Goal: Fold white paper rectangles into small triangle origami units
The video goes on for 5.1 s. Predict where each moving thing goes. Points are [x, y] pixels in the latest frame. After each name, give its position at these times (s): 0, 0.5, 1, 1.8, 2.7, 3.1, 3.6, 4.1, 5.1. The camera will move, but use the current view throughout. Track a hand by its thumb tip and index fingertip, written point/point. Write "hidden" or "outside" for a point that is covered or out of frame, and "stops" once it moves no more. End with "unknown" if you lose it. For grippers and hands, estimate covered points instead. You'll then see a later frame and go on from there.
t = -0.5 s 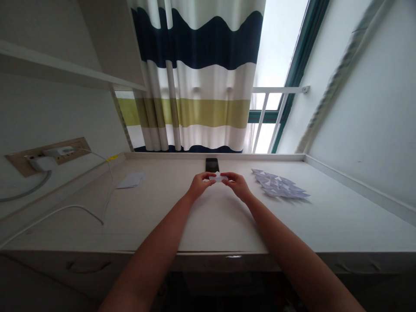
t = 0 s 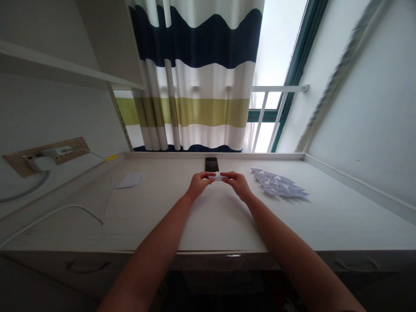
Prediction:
left hand: [216, 180]/[216, 175] [215, 179]/[215, 175] [215, 177]/[215, 175] [218, 181]/[218, 181] [217, 178]/[218, 178] [219, 181]/[220, 183] [220, 184]/[219, 182] [221, 185]/[218, 182] [220, 185]/[217, 178]

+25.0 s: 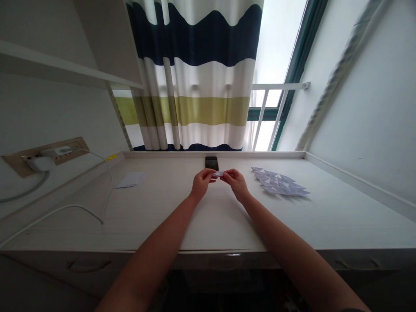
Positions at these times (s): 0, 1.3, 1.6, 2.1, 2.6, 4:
left hand: [214, 173]/[215, 172] [219, 177]/[214, 173] stops
right hand: [224, 173]/[226, 174] [219, 176]/[220, 176] [219, 177]/[220, 176] [220, 176]/[223, 176] [219, 177]/[218, 174] [219, 178]/[216, 173]

